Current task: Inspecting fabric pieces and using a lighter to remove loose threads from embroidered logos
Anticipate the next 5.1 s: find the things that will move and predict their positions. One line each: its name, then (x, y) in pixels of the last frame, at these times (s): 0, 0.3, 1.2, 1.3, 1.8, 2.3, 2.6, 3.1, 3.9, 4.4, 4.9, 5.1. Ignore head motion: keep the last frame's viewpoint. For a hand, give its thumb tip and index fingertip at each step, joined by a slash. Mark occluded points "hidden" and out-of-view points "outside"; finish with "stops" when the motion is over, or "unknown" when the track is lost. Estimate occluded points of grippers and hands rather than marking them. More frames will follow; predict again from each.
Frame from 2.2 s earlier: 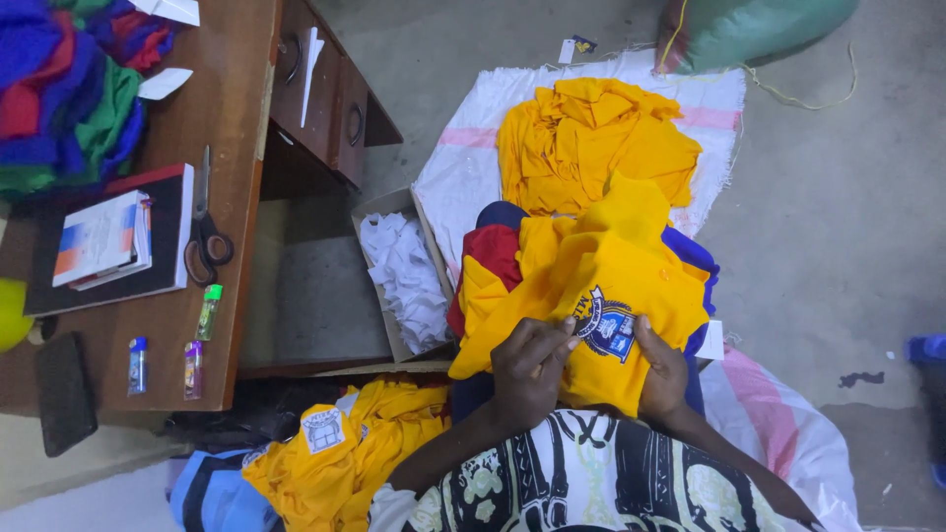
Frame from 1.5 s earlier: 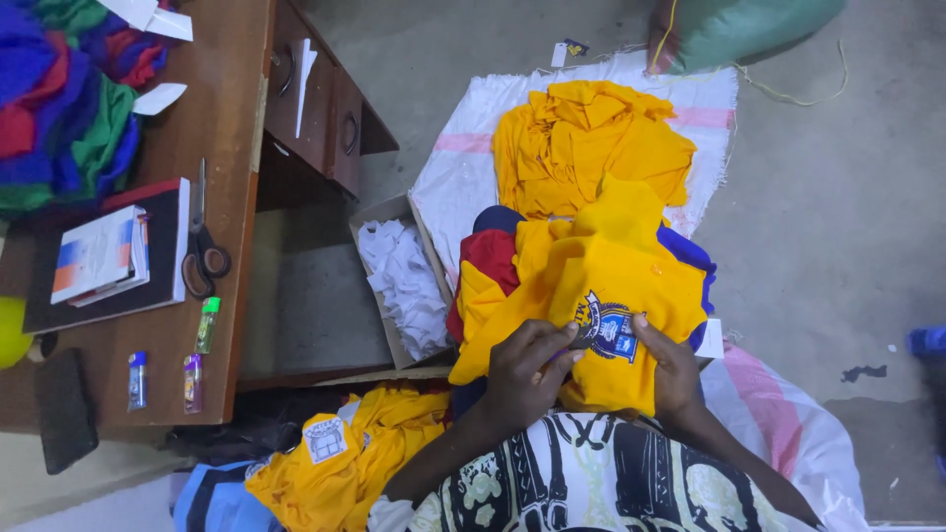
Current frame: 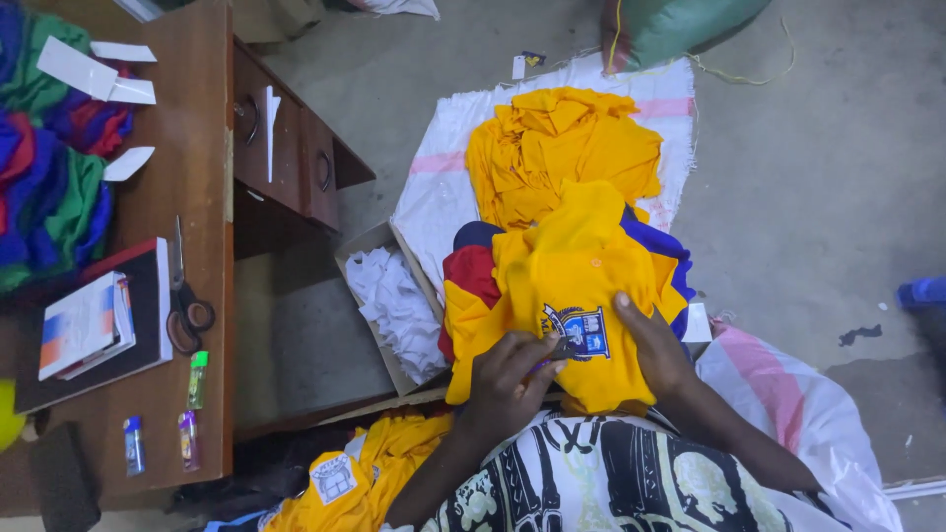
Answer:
purple thread snips: (551, 359) (564, 430) (571, 352) (571, 351) (572, 348) (569, 347) (569, 348) hidden hidden (557, 341) (524, 326) (524, 326)
left hand: (559, 365)/(553, 337) (586, 453)/(618, 410) (575, 363)/(567, 316) (574, 360)/(566, 318) (574, 361)/(566, 317) (569, 360)/(564, 319) (568, 360)/(565, 318) (566, 358)/(568, 326) (562, 356)/(559, 322) (558, 348)/(557, 322) (535, 337)/(549, 314) (531, 336)/(549, 315)
right hand: (623, 294)/(602, 291) (611, 298)/(595, 291) (608, 299)/(604, 284) (611, 294)/(608, 277) (608, 294)/(603, 280) (606, 293)/(605, 278) (608, 295)/(605, 280) (603, 295)/(600, 281) (608, 302)/(610, 281) (605, 305)/(597, 287) (629, 309)/(617, 295) (633, 308)/(619, 297)

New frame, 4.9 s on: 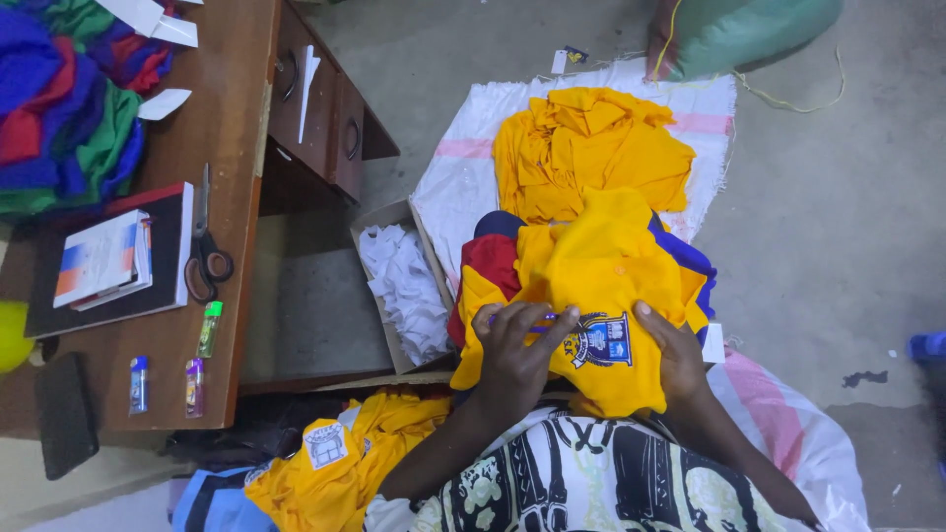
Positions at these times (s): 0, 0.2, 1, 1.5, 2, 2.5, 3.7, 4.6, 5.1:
yellow polo shirt with embroidered crest: (603, 303) (603, 304) (599, 306) (600, 306) (602, 304) (601, 300) (617, 300) (642, 287) (636, 278)
purple thread snips: (550, 318) (551, 319) (543, 321) (544, 320) (556, 318) (549, 324) (565, 344) hidden hidden
left hand: (558, 330)/(579, 309) (554, 329)/(578, 310) (560, 328)/(573, 319) (561, 326)/(573, 313) (565, 327)/(572, 301) (572, 336)/(574, 306) (575, 355)/(580, 323) (592, 329)/(612, 293) (217, 350)/(178, 331)
right hand: (652, 315)/(640, 300) (656, 315)/(642, 302) (641, 300)/(615, 303) (648, 305)/(621, 309) (655, 290)/(612, 296) (621, 334)/(613, 297) (646, 315)/(635, 291) (678, 314)/(656, 297) unknown

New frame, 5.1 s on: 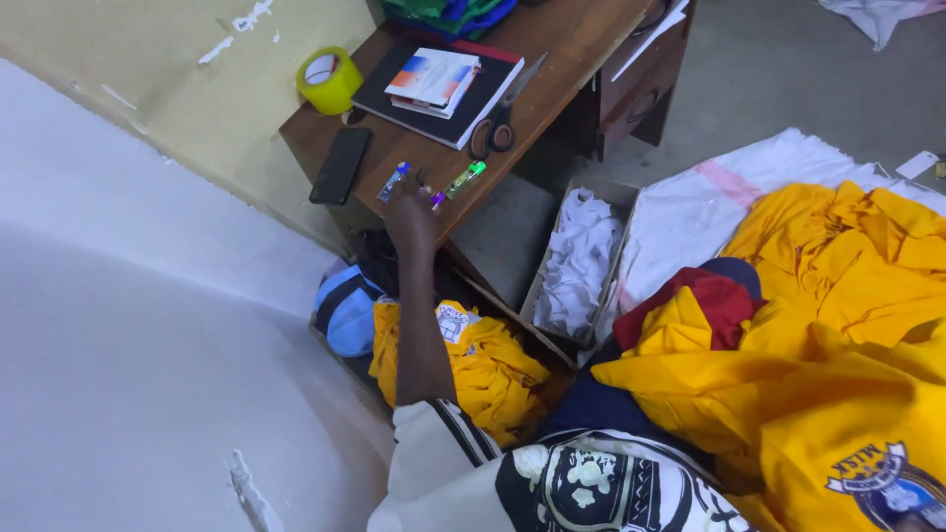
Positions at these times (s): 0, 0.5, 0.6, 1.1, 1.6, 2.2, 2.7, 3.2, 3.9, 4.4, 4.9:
yellow polo shirt with embroidered crest: (846, 447) (842, 433) (853, 436) (822, 437) (865, 455) (915, 474) (882, 462) (859, 454) (861, 467) (882, 475) (890, 485)
purple thread snips: hidden (426, 169) (436, 202) stops
purple lighter: (436, 201) (436, 201) (450, 188) (768, 427) (861, 457) (604, 308) (440, 212) (445, 237) stops
blue lighter: (393, 182) (393, 182) (393, 182) (393, 182) (393, 182) (393, 182) (393, 182) (399, 170) (905, 485) (940, 458) (920, 481)
left hand: (433, 208)/(421, 173) (455, 191)/(437, 175) (441, 201)/(439, 191) (718, 413)/(725, 416) (827, 429)/(796, 466) (778, 369)/(786, 384) (448, 211)/(440, 206) (396, 170)/(391, 170) (830, 434)/(799, 478) (821, 432)/(838, 455) (826, 415)/(792, 457)

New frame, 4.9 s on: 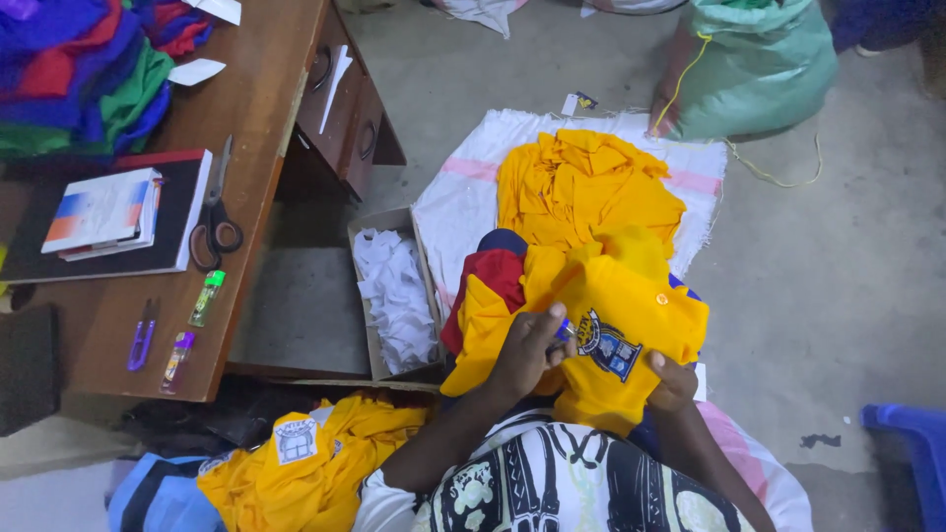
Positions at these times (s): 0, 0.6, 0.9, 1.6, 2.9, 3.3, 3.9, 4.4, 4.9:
yellow polo shirt with embroidered crest: (618, 328) (611, 330) (612, 330) (617, 322) (590, 307) (583, 313) (583, 310) (585, 315) (601, 329)
blue lighter: (562, 334) (562, 324) (564, 326) (572, 342) (603, 369) (620, 386) (579, 368) (583, 371) (491, 271)
left hand: (561, 307)/(565, 351) (558, 299)/(564, 346) (559, 300)/(560, 349) (564, 313)/(556, 363) (606, 391)/(614, 390) (623, 396)/(632, 386) (585, 367)/(595, 363) (595, 369)/(605, 367) (500, 274)/(511, 275)
right hand: (655, 346)/(624, 305) (641, 354)/(626, 302) (645, 351)/(632, 299) (657, 346)/(646, 297) (629, 353)/(608, 335) (625, 323)/(593, 319) (605, 339)/(584, 323) (641, 315)/(597, 324) (652, 329)/(620, 316)

